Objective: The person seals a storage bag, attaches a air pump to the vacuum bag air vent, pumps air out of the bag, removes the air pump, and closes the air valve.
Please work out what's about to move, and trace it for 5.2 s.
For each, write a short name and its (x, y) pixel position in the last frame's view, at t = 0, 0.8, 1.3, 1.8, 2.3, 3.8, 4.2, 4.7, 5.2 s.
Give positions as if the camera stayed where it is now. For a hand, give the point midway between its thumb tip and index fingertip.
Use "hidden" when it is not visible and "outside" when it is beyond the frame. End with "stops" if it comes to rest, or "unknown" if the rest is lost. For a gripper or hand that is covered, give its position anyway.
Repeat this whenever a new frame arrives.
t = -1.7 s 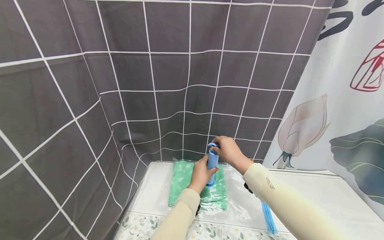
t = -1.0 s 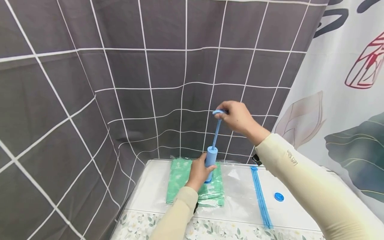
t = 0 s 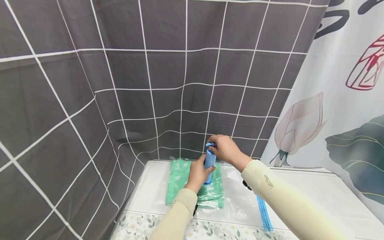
right hand: (211, 146) (217, 115) (212, 145) (217, 122) (214, 125) (212, 134) (210, 144) (217, 117) (212, 135)

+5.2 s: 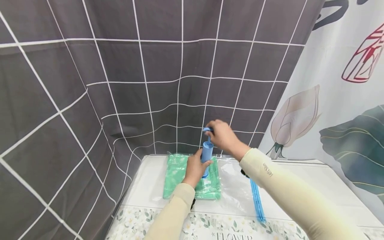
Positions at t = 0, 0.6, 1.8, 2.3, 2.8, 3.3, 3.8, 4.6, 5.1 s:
left hand: (211, 156) (211, 157) (211, 157) (191, 161) (177, 176) stops
right hand: (209, 130) (209, 134) (208, 139) (210, 143) (210, 150) stops

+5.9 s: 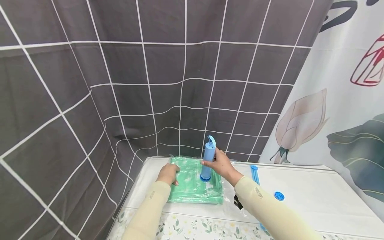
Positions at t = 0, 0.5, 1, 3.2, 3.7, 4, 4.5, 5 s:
blue hand air pump: (208, 160) (209, 160) (208, 159) hidden (299, 190) stops
round blue valve cap: (279, 196) (279, 196) (279, 196) (279, 196) (275, 193) (273, 192) (230, 178) (207, 175)

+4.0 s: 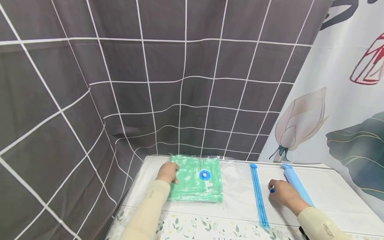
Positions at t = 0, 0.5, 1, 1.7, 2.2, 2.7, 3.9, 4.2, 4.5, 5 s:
round blue valve cap: (272, 190) (230, 177) (207, 174) (204, 175) stops
right hand: (274, 192) (232, 179) (210, 174) (206, 177) stops

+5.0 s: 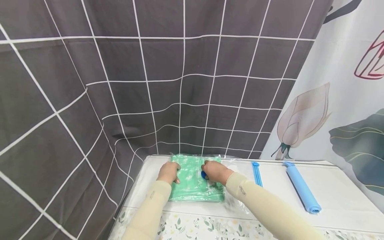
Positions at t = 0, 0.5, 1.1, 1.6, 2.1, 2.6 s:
right hand: (208, 177) (208, 176) (207, 176) (207, 177) (206, 176) (236, 171)

